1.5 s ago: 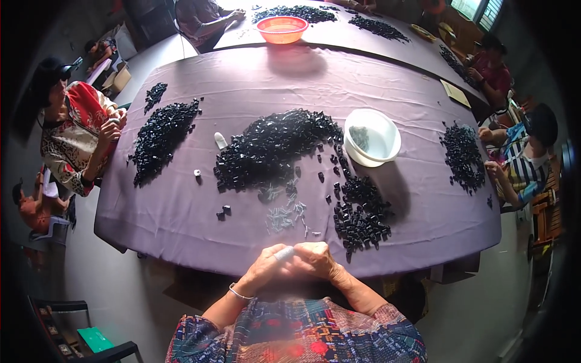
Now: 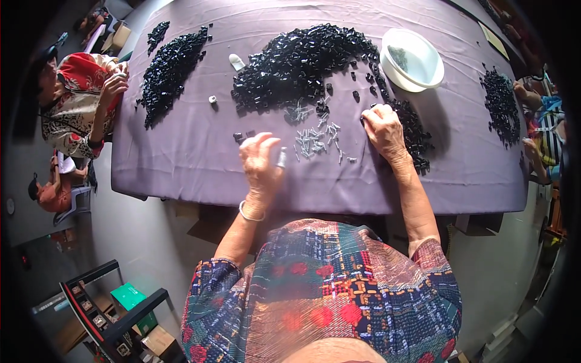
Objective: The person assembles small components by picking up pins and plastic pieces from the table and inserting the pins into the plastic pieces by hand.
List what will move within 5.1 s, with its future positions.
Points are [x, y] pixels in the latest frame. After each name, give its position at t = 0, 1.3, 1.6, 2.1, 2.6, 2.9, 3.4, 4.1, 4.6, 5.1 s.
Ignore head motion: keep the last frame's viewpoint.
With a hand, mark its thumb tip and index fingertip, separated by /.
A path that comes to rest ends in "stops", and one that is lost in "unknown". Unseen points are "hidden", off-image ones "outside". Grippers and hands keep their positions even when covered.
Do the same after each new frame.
small grey pin: hidden hidden hidden hidden hidden [352, 162] [333, 176] [330, 178] stops
left hand: [279, 151]/[276, 141] [324, 183]/[329, 183] [324, 193]/[326, 192] [317, 185]/[320, 184] [316, 180]/[318, 180] [320, 178]/[325, 177] [327, 179]/[330, 176] [323, 179]/[327, 178] [322, 181]/[326, 182] [319, 179]/[322, 177]
right hand: [367, 122]/[366, 114] [334, 189]/[333, 182] [333, 194]/[333, 188] [350, 173]/[350, 167] [358, 159]/[358, 155] [357, 166]/[357, 161] [340, 179]/[338, 174] [336, 183]/[334, 177] [330, 183]/[329, 176] [385, 169]/[386, 160]

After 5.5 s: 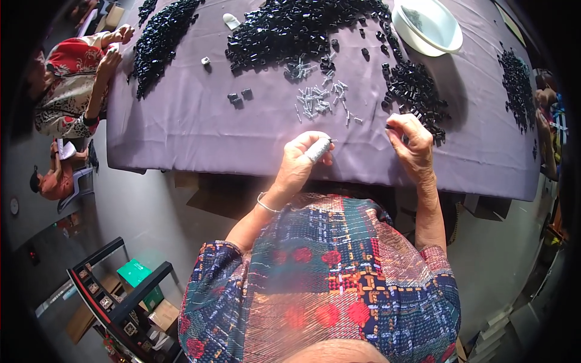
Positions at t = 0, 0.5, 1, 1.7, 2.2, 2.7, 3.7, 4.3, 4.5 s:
small black plastic cap: [389, 127] [367, 124] [367, 124] [347, 134] [339, 135] [340, 137] hidden hidden hidden
left hand: [326, 144]/[329, 143] [326, 144]/[331, 142] [326, 143]/[330, 140] [332, 140]/[334, 136] [333, 140]/[335, 136] [331, 142]/[336, 140] [337, 146]/[343, 146] [324, 146]/[328, 151] [322, 148]/[325, 151]
right hand: [389, 131]/[390, 122] [364, 132]/[364, 121] [366, 128]/[368, 119] [350, 139]/[350, 128] [344, 141]/[344, 129] [342, 144]/[340, 131] [344, 155]/[341, 133] [327, 161]/[335, 152] [325, 162]/[331, 148]

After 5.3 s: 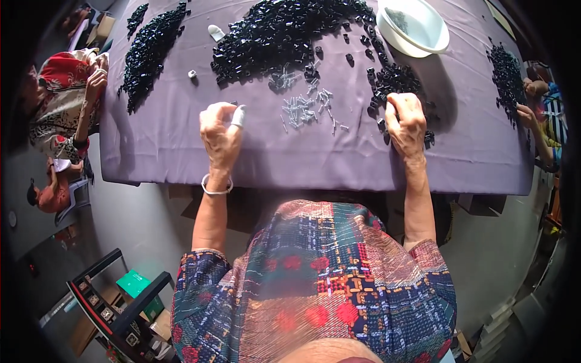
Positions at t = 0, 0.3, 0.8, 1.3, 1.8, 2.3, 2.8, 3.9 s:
small black plastic piece: hidden hidden hidden hidden [327, 165] [318, 149] [317, 148] [319, 154]
small grey pin: [344, 127] [344, 127] [344, 127] [344, 127] [344, 127] [339, 133] [334, 140] [321, 154]
left hand: [239, 111]/[234, 110] [223, 107]/[214, 104] [297, 144]/[297, 138] [326, 155]/[328, 149] [322, 170]/[323, 165] [311, 149]/[314, 150] [309, 150]/[313, 149] [314, 155]/[316, 153]
right hand: [392, 105]/[390, 97] [384, 121]/[380, 111] [374, 104]/[379, 100] [346, 142]/[344, 138] [332, 170]/[333, 161] [348, 129]/[348, 122] [336, 143]/[334, 139] [322, 160]/[321, 146]

